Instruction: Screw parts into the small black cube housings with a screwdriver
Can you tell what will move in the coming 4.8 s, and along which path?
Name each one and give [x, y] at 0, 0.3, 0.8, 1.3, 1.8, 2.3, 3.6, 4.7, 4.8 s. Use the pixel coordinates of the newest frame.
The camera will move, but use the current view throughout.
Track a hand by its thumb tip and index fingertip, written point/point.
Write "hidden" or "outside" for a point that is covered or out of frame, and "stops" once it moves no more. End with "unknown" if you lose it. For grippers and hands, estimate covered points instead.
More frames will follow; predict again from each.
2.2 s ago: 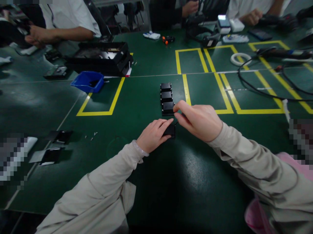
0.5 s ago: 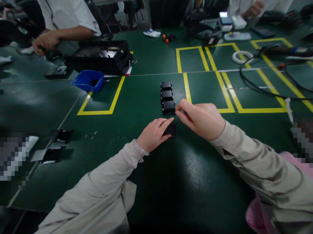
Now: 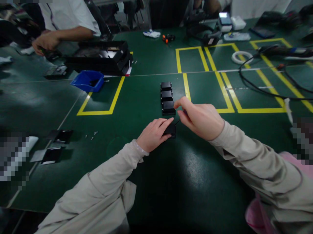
small screwdriver: [181, 116] [181, 117] [181, 116] [181, 117] [181, 117] [181, 117] [183, 112] [189, 115] [189, 115]
right hand: [178, 111]/[177, 107] [177, 112]/[177, 109] [178, 111]/[177, 108] [177, 111]/[177, 108] [177, 112]/[178, 109] [176, 112]/[178, 110] [180, 110]/[179, 107] [184, 112]/[183, 108] [184, 112]/[183, 109]

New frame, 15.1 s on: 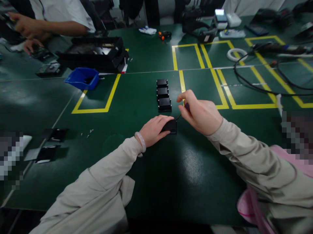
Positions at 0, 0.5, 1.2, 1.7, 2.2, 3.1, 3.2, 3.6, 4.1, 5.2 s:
right hand: [180, 107]/[178, 101] [181, 108]/[178, 104] [180, 107]/[180, 104] [178, 108]/[179, 105] [179, 108]/[180, 107] [178, 109]/[180, 107] [178, 108]/[180, 106] [177, 109]/[180, 107] [178, 108]/[179, 104] [181, 108]/[179, 103]

